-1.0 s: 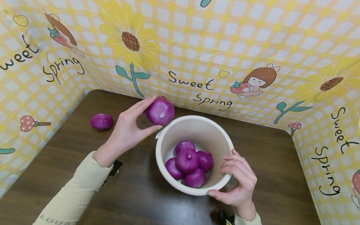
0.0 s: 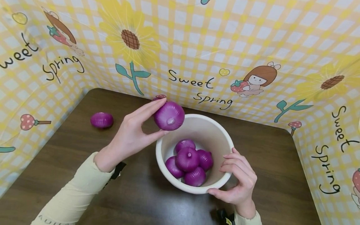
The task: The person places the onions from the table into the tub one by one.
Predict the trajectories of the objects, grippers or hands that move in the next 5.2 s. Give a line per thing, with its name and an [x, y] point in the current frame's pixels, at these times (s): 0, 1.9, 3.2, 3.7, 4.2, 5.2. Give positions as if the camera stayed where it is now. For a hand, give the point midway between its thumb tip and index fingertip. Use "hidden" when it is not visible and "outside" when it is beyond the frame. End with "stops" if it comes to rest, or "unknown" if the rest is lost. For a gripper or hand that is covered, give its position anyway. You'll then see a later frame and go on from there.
purple onion: [169, 116] [184, 128] [193, 138] stops
left hand: [161, 118] [177, 129] [185, 132] [183, 130] [180, 129] [175, 122]

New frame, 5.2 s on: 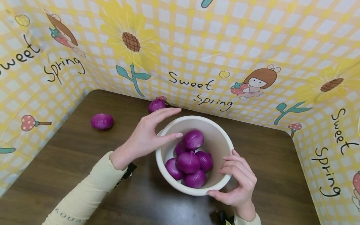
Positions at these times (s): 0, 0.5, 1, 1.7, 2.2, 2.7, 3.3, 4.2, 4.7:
left hand: [175, 124] [169, 119] [164, 115] [160, 112] [155, 110] [152, 111] [150, 110] [149, 107] [150, 106]

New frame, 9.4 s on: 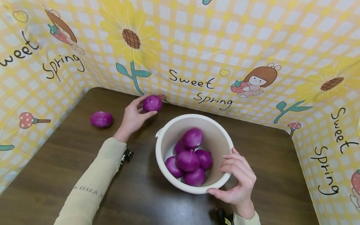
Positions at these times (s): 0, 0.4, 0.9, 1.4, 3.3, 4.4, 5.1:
purple onion: [152, 104] [153, 104] [156, 104] [157, 104] [163, 105] [175, 113] [181, 118]
left hand: [146, 104] [147, 103] [149, 104] [150, 105] [156, 106] [166, 115] [172, 120]

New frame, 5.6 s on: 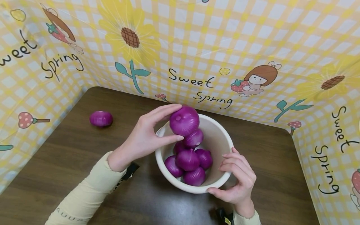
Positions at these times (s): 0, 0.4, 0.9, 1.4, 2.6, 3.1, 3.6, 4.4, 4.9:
purple onion: [184, 121] [188, 124] [191, 129] [195, 133] [209, 153] stops
left hand: [176, 124] [179, 127] [184, 131] [188, 136] [190, 139] [188, 137] [185, 136] [179, 132] [168, 126]

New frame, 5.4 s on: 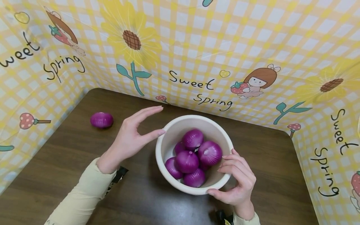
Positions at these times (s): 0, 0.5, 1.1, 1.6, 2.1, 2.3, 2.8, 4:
left hand: [157, 120] [150, 118] [137, 110] [129, 106] [116, 101] [112, 100] [102, 99] [99, 111]

